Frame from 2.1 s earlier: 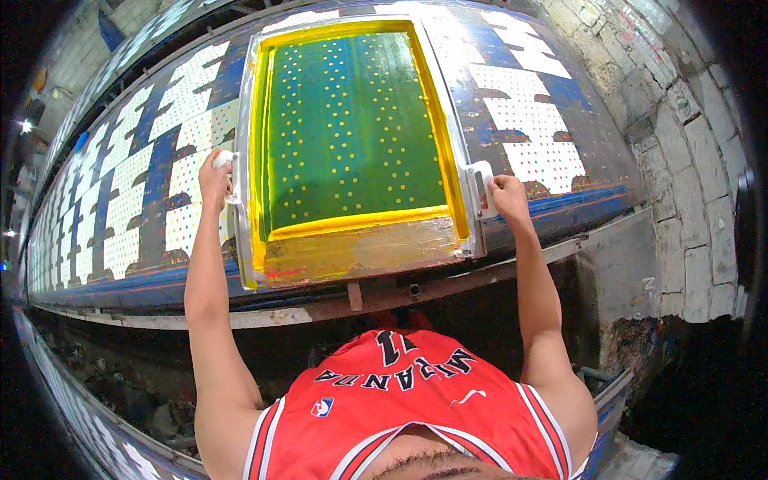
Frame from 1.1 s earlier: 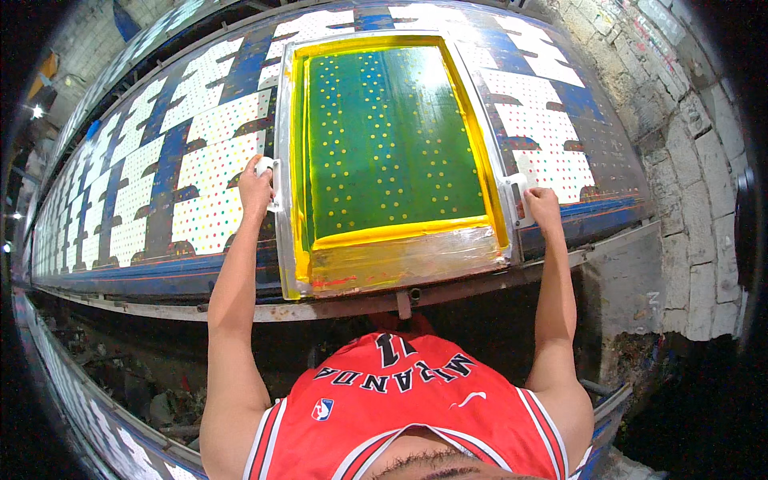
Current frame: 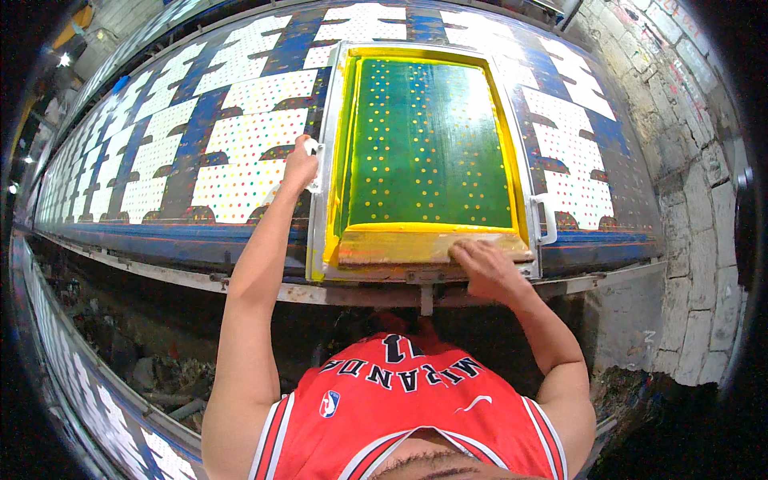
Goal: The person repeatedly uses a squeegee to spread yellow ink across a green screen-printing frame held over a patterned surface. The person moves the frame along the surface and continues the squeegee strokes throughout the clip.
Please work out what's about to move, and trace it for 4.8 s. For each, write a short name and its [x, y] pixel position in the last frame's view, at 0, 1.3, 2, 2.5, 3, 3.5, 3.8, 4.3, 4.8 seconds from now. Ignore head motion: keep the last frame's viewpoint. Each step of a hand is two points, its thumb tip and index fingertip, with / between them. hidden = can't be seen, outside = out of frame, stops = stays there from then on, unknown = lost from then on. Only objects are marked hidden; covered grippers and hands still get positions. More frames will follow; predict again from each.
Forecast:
wooden squeegee with yellow ink: [432, 247] [431, 105] [429, 48] [434, 89] [439, 230] [446, 266] [528, 273] [528, 273] [458, 265]
right hand: [469, 271]/[453, 251] [434, 113]/[440, 109] [429, 51]/[432, 47] [436, 91]/[441, 88] [448, 241]/[448, 235] [423, 295]/[443, 267] [567, 289]/[564, 276] [610, 261]/[598, 255] [534, 203]/[543, 195]

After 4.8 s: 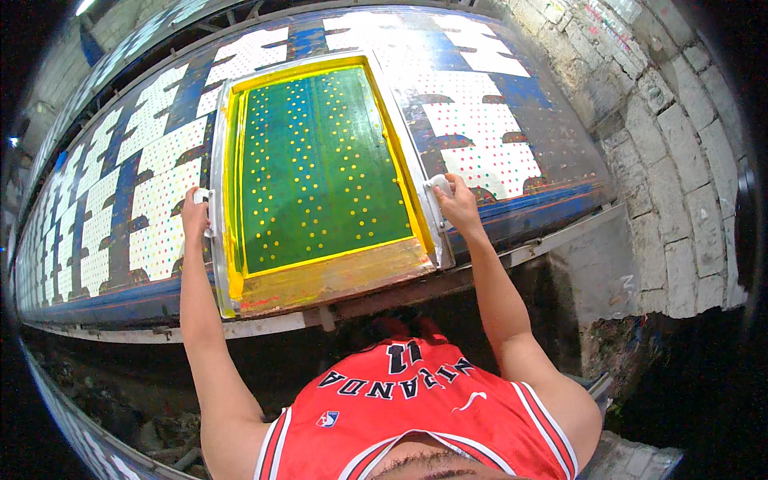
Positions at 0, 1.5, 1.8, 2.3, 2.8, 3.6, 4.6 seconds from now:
green screen-printing frame with white handles: [320, 174] [484, 144] [486, 144] [486, 147] [474, 148] [477, 147] [464, 148]
wooden squeegee with yellow ink: [337, 278] [536, 218] [536, 218] [532, 220] [530, 222] [533, 213] [462, 79]
left hand: [204, 207]/[197, 187] [369, 163]/[354, 145] [378, 162]/[363, 144] [379, 163]/[366, 145] [379, 161]/[367, 142] [382, 156]/[369, 139] [380, 169]/[364, 154]
right hand: [435, 188]/[446, 177] [558, 169]/[558, 160] [560, 168]/[561, 160] [559, 170]/[563, 161] [543, 240]/[536, 222] [530, 221]/[531, 213] [453, 84]/[455, 80]

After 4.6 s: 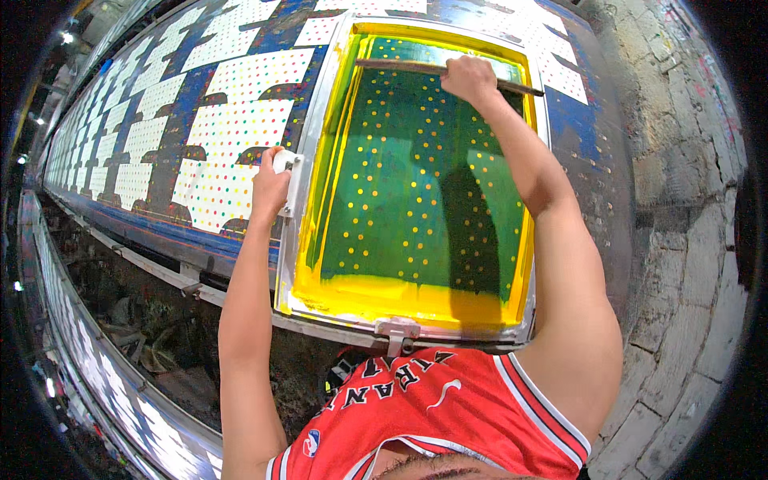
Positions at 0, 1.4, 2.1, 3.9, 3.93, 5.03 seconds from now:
green screen-printing frame with white handles: [422, 170] [424, 172] [432, 177] [408, 157] [408, 158] [439, 181]
wooden squeegee with yellow ink: [449, 73] [449, 102] [416, 294] [525, 475] [525, 475] [438, 338]
left hand: [285, 173]/[279, 150] [286, 169]/[283, 147] [290, 158]/[291, 135] [271, 148]/[268, 126] [271, 148]/[268, 126] [274, 160]/[270, 138]
right hand: [445, 77]/[455, 73] [453, 104]/[458, 99] [422, 301]/[427, 294] outside outside [550, 260]/[543, 261]

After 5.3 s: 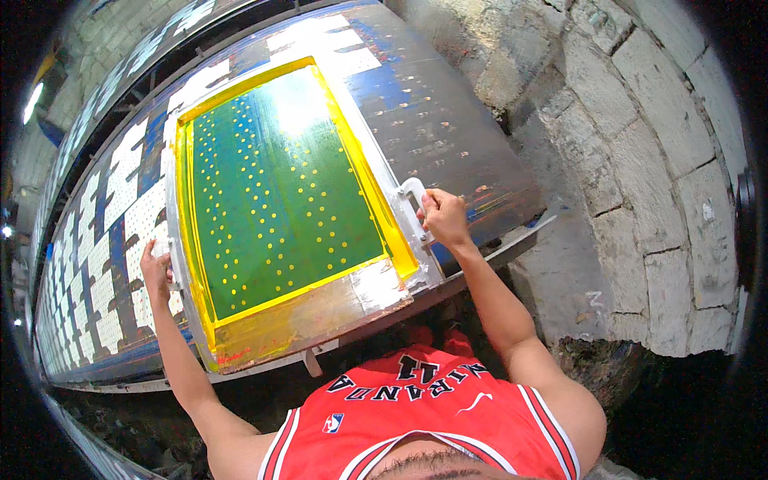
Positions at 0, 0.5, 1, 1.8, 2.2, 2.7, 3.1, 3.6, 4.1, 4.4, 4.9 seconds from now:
green screen-printing frame with white handles: [278, 202] [428, 172] [478, 170] [437, 150] [454, 210] [457, 313] [447, 315] [485, 246] [492, 222] [479, 215] [440, 163]
wooden squeegee with yellow ink: [310, 314] [552, 288] [599, 256] [576, 189] [590, 194] [577, 266] [559, 255] [569, 181] [582, 162] [579, 156] [529, 114]
left hand: [167, 255]/[156, 239] [252, 245]/[231, 226] [321, 260]/[295, 242] [332, 289]/[303, 284] [442, 393]/[414, 407] [485, 441]/[467, 455] [495, 435]/[480, 451] [558, 389]/[544, 413] [559, 379]/[544, 403] [543, 380]/[526, 403] [535, 321]/[523, 347]
right hand: [425, 195]/[421, 201] [555, 180]/[548, 185] [576, 168]/[571, 174] [526, 109]/[522, 115] [494, 107]/[490, 114] [478, 167]/[480, 174] [445, 163]/[450, 170] [446, 107]/[452, 116] [456, 82]/[458, 92] [455, 75]/[455, 85] [412, 57]/[417, 66]

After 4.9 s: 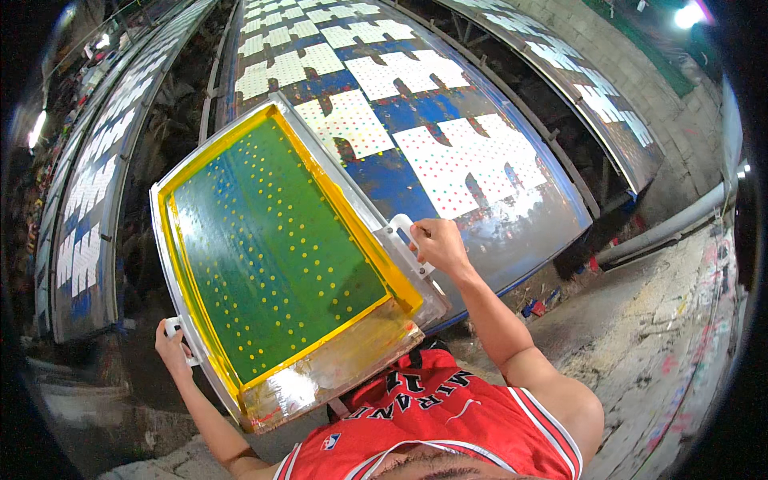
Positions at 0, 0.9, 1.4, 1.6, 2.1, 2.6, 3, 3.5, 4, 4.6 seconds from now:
green screen-printing frame with white handles: [274, 256] [335, 223] [363, 216] [410, 206] [525, 187] [531, 168] [529, 159] [568, 157] [566, 168] [525, 191]
wooden squeegee with yellow ink: [332, 366] [392, 333] [415, 326] [456, 316] [559, 280] [564, 252] [568, 236] [601, 223] [606, 215] [578, 204]
left hand: [177, 330]/[166, 318] [220, 303]/[208, 291] [237, 292]/[223, 279] [269, 281]/[251, 268] [400, 238]/[377, 222] [418, 210]/[398, 197] [430, 204]/[410, 194] [510, 207]/[494, 197] [541, 266]/[524, 269] [533, 313]/[521, 323]
right hand: [415, 227]/[412, 239] [474, 204]/[470, 212] [497, 203]/[494, 214] [529, 201]/[525, 210] [596, 192]/[591, 198] [600, 175]/[595, 182] [595, 163]/[591, 170] [609, 158]/[605, 162] [593, 137]/[590, 142] [539, 128]/[539, 132]

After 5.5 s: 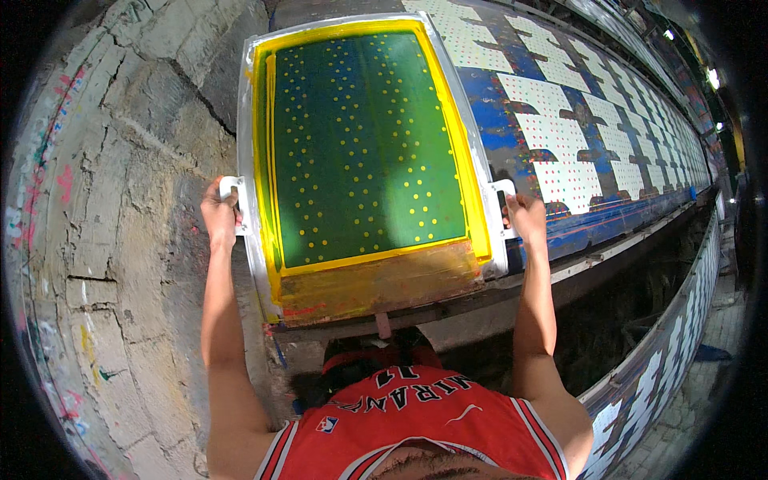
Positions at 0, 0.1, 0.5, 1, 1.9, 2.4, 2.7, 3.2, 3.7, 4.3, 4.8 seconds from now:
green screen-printing frame with white handles: [362, 158] [375, 162] [389, 163] [410, 162] [414, 164] stops
wooden squeegee with yellow ink: [380, 284] [391, 289] [399, 285] [418, 279] [419, 272] [421, 274] [423, 271] stops
left hand: [234, 192]/[226, 178] [243, 193]/[234, 179] [252, 195]/[246, 178] [273, 189]/[263, 171] [284, 194]/[273, 176] [286, 191]/[274, 174] [286, 182]/[275, 172] [290, 181]/[280, 169] stops
right hand: [508, 196]/[506, 205] [513, 202]/[512, 211] [520, 205]/[517, 212] [533, 203]/[530, 209] [528, 185]/[524, 200] [526, 182]/[525, 190] [530, 180]/[530, 190] [532, 179]/[531, 185] stops

